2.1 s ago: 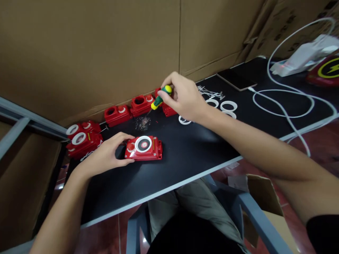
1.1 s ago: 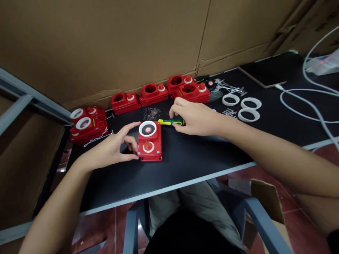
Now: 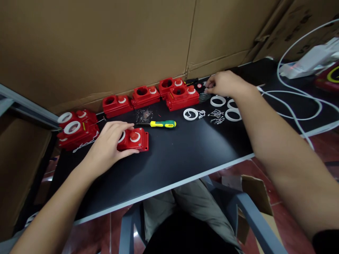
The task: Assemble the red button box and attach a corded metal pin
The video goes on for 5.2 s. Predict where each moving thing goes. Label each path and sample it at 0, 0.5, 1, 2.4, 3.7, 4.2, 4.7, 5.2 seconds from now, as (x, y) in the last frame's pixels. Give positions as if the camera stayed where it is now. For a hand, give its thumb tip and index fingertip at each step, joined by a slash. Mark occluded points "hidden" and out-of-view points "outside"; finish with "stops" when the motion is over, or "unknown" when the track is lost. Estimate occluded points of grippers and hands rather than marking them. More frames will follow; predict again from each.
red button box with white ring: (132, 140) (129, 138) (122, 136) stops
short white cord: hidden (244, 24) (155, 150) (150, 158) (146, 152) (139, 162) (139, 157) (140, 153)
left hand: (140, 150)/(134, 125) (136, 144)/(132, 124) (157, 166)/(153, 147) (122, 140)/(125, 140) (148, 154)/(140, 144) (147, 155)/(139, 139) (151, 159)/(146, 145) (150, 154)/(148, 154)
right hand: (201, 90)/(207, 85) (259, 14)/(251, 21) (146, 148)/(152, 142) (163, 158)/(159, 161) (147, 162)/(153, 161) (149, 163)/(140, 151) (151, 158)/(146, 156) (153, 153)/(152, 153)

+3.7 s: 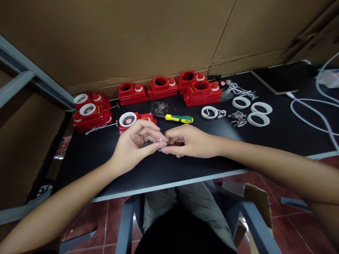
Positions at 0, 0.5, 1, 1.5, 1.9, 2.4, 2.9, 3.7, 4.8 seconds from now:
short white cord: (162, 143) (154, 152) (153, 148) (154, 144) (154, 145) (151, 141) (158, 140) (154, 145) (156, 150)
small metal screw: hidden hidden hidden hidden hidden hidden hidden (174, 153) (178, 167)
left hand: (165, 146)/(158, 134) (164, 146)/(157, 129) (165, 151)/(160, 136) (164, 147)/(161, 146) (163, 146)/(159, 148) (163, 142)/(157, 145) (166, 137)/(160, 141) (167, 139)/(157, 136) (153, 146)/(149, 147)
right hand: (161, 154)/(166, 154) (164, 155)/(157, 142) (166, 150)/(159, 148) (168, 146)/(166, 146) (173, 143)/(173, 143) (232, 113)/(235, 113) (233, 113)/(231, 115) (173, 157)/(173, 155) (179, 173)/(178, 167)

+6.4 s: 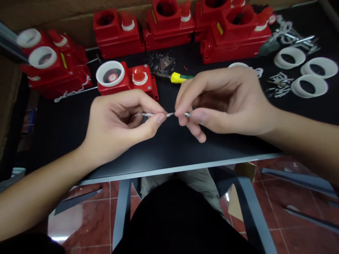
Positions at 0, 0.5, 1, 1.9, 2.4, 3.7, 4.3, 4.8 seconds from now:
green and yellow screwdriver: (182, 78) (182, 78) (182, 78) (182, 78) (182, 78) (184, 80) (267, 29) (237, 62)
short white cord: (150, 114) (150, 110) (152, 112) (166, 118) (151, 123) (152, 128) (147, 113) (153, 115)
small metal screw: (187, 114) (178, 109) (174, 112) (173, 118) (172, 125) (161, 112) (140, 93) (147, 101)
left hand: (173, 121)/(164, 123) (173, 117)/(163, 114) (173, 116)/(168, 119) (169, 114)/(166, 121) (171, 127)/(165, 126) (165, 122)/(159, 117) (149, 97)/(140, 103) (156, 106)/(149, 108)
right hand: (182, 121)/(180, 116) (172, 115)/(173, 109) (167, 117)/(177, 111) (172, 135)/(175, 121) (172, 136)/(174, 125) (183, 88)/(178, 73) (202, 55)/(201, 60) (245, 20)/(222, 57)

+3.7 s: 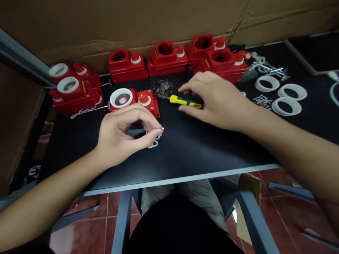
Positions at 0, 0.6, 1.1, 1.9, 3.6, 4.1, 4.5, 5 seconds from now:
red button box with white ring: (134, 103) (134, 103) (134, 103) (134, 103) (134, 103) (137, 107) (134, 97) (135, 115)
green and yellow screwdriver: (182, 101) (231, 81) (217, 96) (217, 93) (200, 92) (224, 78) (220, 84) (218, 86)
short white cord: (155, 142) (153, 131) (157, 132) (155, 129) (149, 122) (174, 117) (171, 120) (171, 121)
small metal screw: (163, 129) (147, 116) (153, 122) (151, 115) (151, 102) (182, 93) (179, 103) (178, 104)
left hand: (166, 136)/(161, 133) (154, 120)/(147, 124) (159, 125)/(153, 127) (155, 118)/(151, 120) (108, 92)/(121, 96) (144, 124)/(135, 86) (142, 115)/(131, 80) (131, 125)/(146, 112)
right hand: (182, 107)/(177, 94) (192, 92)/(193, 91) (218, 72)/(208, 90) (224, 72)/(211, 84) (207, 81)/(194, 92) (233, 65)/(217, 80) (225, 73)/(215, 84) (224, 74)/(213, 84)

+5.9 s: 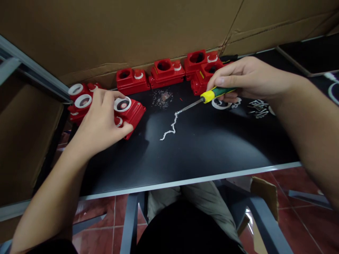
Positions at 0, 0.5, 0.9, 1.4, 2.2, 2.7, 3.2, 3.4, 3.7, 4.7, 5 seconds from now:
red button box with white ring: (126, 116) (135, 109) (138, 113) (139, 113) (140, 112) (142, 111) (142, 110) (142, 109) (143, 111) stops
green and yellow screwdriver: (210, 95) (213, 92) (205, 95) (198, 103) (196, 103) (198, 101) (201, 100) (200, 100) (200, 99) (197, 101) (196, 104)
short white cord: (172, 128) (172, 127) (168, 126) (167, 129) (167, 128) (167, 128) (166, 128) stops
small metal screw: (176, 114) (177, 111) (167, 112) (164, 120) (163, 118) (164, 116) (163, 115) (164, 113) (164, 114) stops
left hand: (129, 126)/(125, 100) (131, 123)/(128, 96) (146, 137)/(135, 101) (149, 134)/(134, 102) (147, 129)/(135, 102) (144, 127)/(137, 102) (149, 123)/(138, 100) (152, 124)/(138, 100) (153, 126)/(142, 102) stops
right hand: (215, 86)/(208, 93) (217, 82)/(209, 90) (203, 87)/(202, 94) (195, 95)/(196, 102) (195, 95)/(197, 102) (196, 94)/(199, 102) (200, 109)/(197, 97) (202, 111)/(199, 97) (200, 109)/(198, 97) (195, 110)/(196, 100) (191, 99)/(196, 103)

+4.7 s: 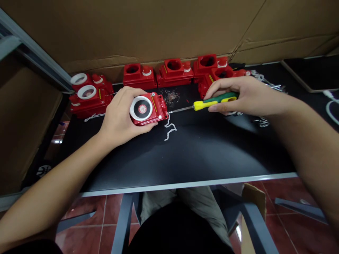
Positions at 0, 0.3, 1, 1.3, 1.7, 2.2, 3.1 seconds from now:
green and yellow screwdriver: (206, 104) (205, 106) (206, 105) (207, 102) (206, 104) (206, 98) (203, 96)
right hand: (204, 112)/(204, 103) (203, 100)/(203, 105) (208, 113)/(208, 101) (205, 101)/(207, 96) (204, 95)/(206, 100) (209, 102)/(212, 89) (210, 101)/(207, 90)

